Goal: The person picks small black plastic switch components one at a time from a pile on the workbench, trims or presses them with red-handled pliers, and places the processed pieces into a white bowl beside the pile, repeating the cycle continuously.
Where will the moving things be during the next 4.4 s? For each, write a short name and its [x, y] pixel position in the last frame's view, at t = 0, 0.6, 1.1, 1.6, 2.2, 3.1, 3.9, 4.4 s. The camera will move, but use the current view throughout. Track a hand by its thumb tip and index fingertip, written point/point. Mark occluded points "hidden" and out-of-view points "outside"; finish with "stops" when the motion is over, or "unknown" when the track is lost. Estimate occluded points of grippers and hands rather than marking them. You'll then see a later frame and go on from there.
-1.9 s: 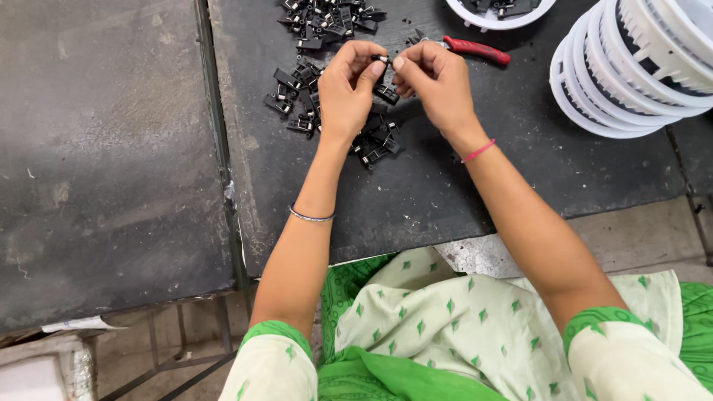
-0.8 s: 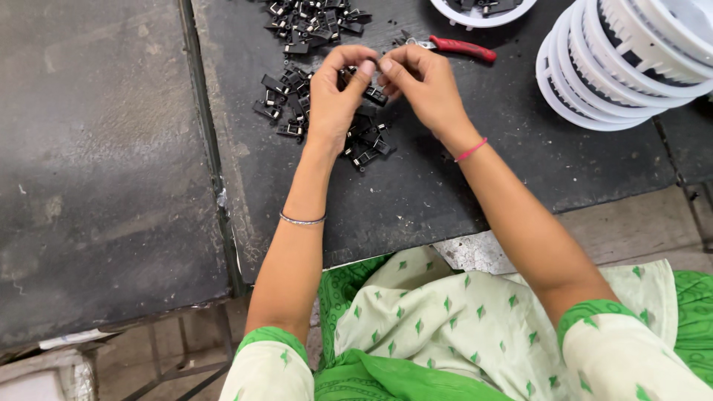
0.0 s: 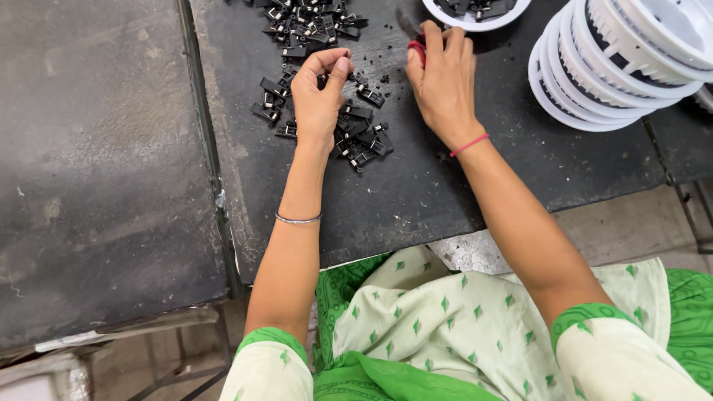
red-handled pliers: [421, 47] [387, 82] [386, 84] [384, 86] [412, 69] [429, 60] stops
small black plastic switch: [323, 80] [324, 77] [323, 77] [323, 79] [323, 79] [343, 75] [369, 81] [372, 84]
left hand: [345, 59]/[347, 54] [345, 57]/[350, 54] [347, 57]/[351, 52] [348, 61]/[352, 56] [348, 60]/[351, 52] [355, 87]/[351, 55] [362, 70]/[365, 58] [367, 72]/[370, 60]
right hand: [411, 53]/[424, 23] [367, 91]/[376, 54] [367, 91]/[376, 55] [368, 95]/[375, 61] [393, 78]/[413, 44] [428, 39]/[431, 34] [386, 65]/[387, 54] [383, 72]/[396, 56]

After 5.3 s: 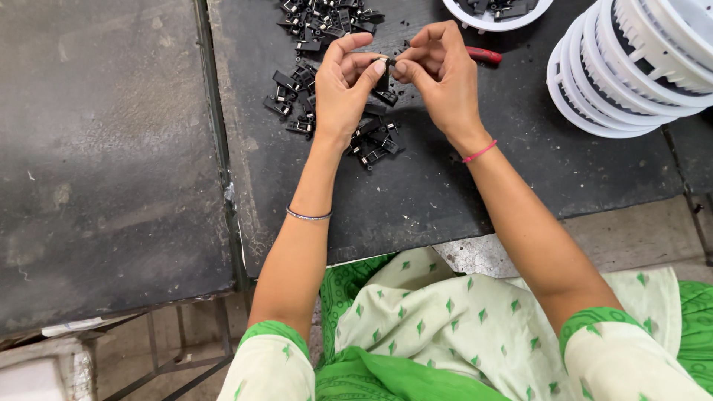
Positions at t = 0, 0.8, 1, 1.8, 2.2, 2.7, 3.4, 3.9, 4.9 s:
small black plastic switch: [383, 74] [383, 74] [383, 71] [383, 73] [450, 11] hidden hidden hidden hidden
small black plastic switch: hidden hidden hidden hidden hidden hidden [355, 71] [377, 60] [380, 75]
left hand: [381, 65]/[368, 38] [382, 70]/[363, 31] [381, 63]/[357, 28] [370, 60]/[338, 25] [334, 43]/[304, 17] [346, 62]/[341, 54] [360, 75]/[350, 41] [370, 60]/[374, 41] [384, 59]/[385, 55]
right hand: [401, 61]/[420, 42] [399, 70]/[418, 48] [390, 81]/[398, 75] [387, 82]/[391, 83] [442, 30]/[443, 23] [441, 38]/[445, 26] [427, 48]/[430, 38] [406, 58]/[403, 48] [394, 70]/[400, 66]

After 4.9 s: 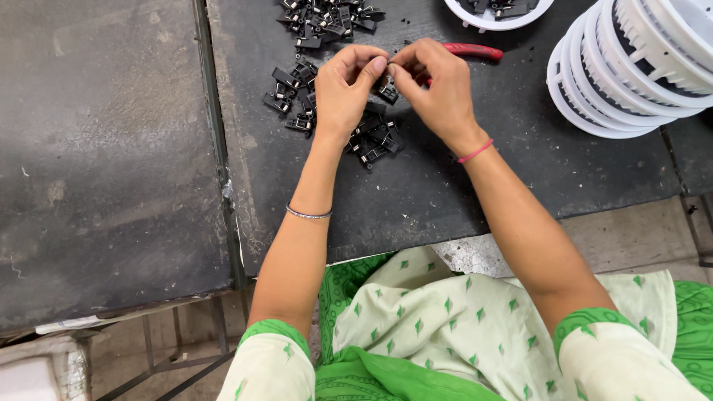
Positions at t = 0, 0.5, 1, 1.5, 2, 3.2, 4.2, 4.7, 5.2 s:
red-handled pliers: [450, 53] [450, 53] [450, 53] [437, 62] [413, 69] [399, 83] [448, 55] stops
small black plastic switch: [380, 74] [338, 56] [358, 72] [337, 69] [336, 67] [342, 69] [351, 71] [354, 75] [378, 80]
left hand: [384, 57]/[385, 53] [354, 45]/[358, 40] [385, 61]/[386, 53] [357, 49]/[362, 42] [358, 50]/[361, 46] [368, 55]/[371, 49] [376, 57]/[378, 45] [377, 66]/[364, 41] [377, 71]/[365, 42]
right hand: [394, 68]/[400, 64] [408, 55]/[410, 60] [395, 63]/[393, 67] [414, 71]/[440, 34] [391, 72]/[403, 39] [390, 84]/[395, 57] [401, 64]/[405, 39] [415, 47]/[418, 43] [401, 61]/[394, 50]

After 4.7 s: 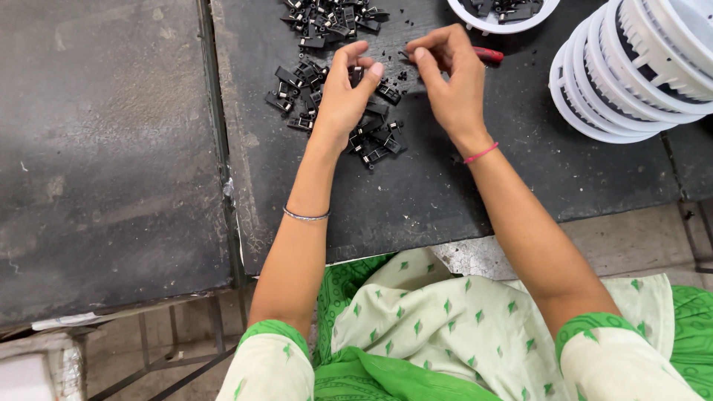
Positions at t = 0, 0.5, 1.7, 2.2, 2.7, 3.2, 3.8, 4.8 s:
small black plastic switch: [356, 76] [380, 81] [385, 84] [384, 73] [385, 79] [386, 80] hidden hidden
small black plastic switch: hidden hidden hidden hidden hidden hidden [355, 99] [388, 74]
left hand: [379, 67]/[367, 42] [379, 72]/[368, 42] [383, 72]/[367, 41] [385, 65]/[357, 26] [387, 70]/[359, 27] [374, 75]/[359, 44] [367, 117]/[363, 91] [371, 69]/[373, 49]
right hand: [418, 48]/[421, 45] [404, 62]/[397, 51] [394, 73]/[405, 54] [405, 58]/[409, 47] [398, 70]/[396, 71] [403, 75]/[402, 81] [445, 39]/[445, 27] [405, 66]/[402, 68]

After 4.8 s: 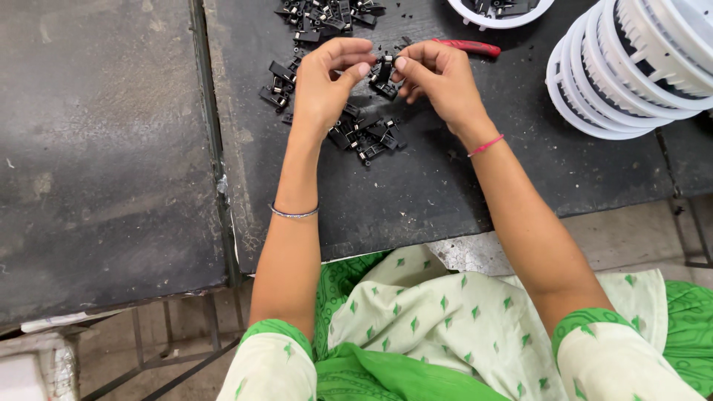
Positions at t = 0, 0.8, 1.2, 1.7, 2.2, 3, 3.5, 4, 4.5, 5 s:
red-handled pliers: [446, 50] [446, 50] [446, 50] [446, 50] [446, 50] [446, 50] [446, 50] [438, 55] [434, 42] [403, 71]
small black plastic switch: [384, 69] [381, 74] [382, 68] [371, 55] [370, 50] [365, 55] [346, 65] [338, 64] stops
left hand: [367, 64]/[369, 44] [380, 68]/[380, 59] [385, 60]/[385, 53] [371, 51]/[374, 41] [375, 55]/[368, 31] [363, 54]/[359, 43] [375, 48]/[372, 50] [361, 45]/[359, 43] [363, 49]/[364, 44] [360, 44]/[362, 40]
right hand: [401, 61]/[398, 63] [393, 68]/[391, 58] [399, 59]/[400, 62] [404, 55]/[406, 61] [423, 40]/[424, 45] [419, 44]/[418, 50] [410, 49]/[401, 53] [412, 66]/[432, 41] [419, 51]/[439, 22] [383, 80]/[395, 37]

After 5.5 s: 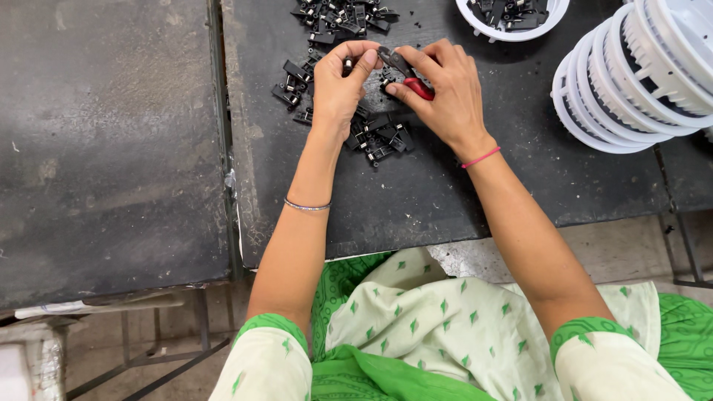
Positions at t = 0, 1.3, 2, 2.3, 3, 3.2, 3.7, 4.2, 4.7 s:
red-handled pliers: [417, 80] [426, 73] [467, 62] stops
small black plastic switch: [348, 67] [349, 68] [357, 73] [364, 77] [364, 75] [369, 74] [385, 76] [390, 79] [393, 81]
left hand: [373, 51]/[377, 49] [375, 54]/[378, 49] [388, 66]/[387, 57] [396, 72]/[396, 63] [394, 68]/[394, 64] [393, 68]/[385, 54] [380, 67]/[381, 49] [385, 64]/[379, 45] [389, 68]/[379, 44]
right hand: [389, 90]/[402, 51] [398, 82]/[417, 49] [414, 64]/[419, 56] [405, 68]/[411, 68] [405, 69]/[406, 61] [417, 59]/[417, 57] [423, 54]/[418, 53] [414, 62]/[411, 56] [403, 69]/[411, 53]

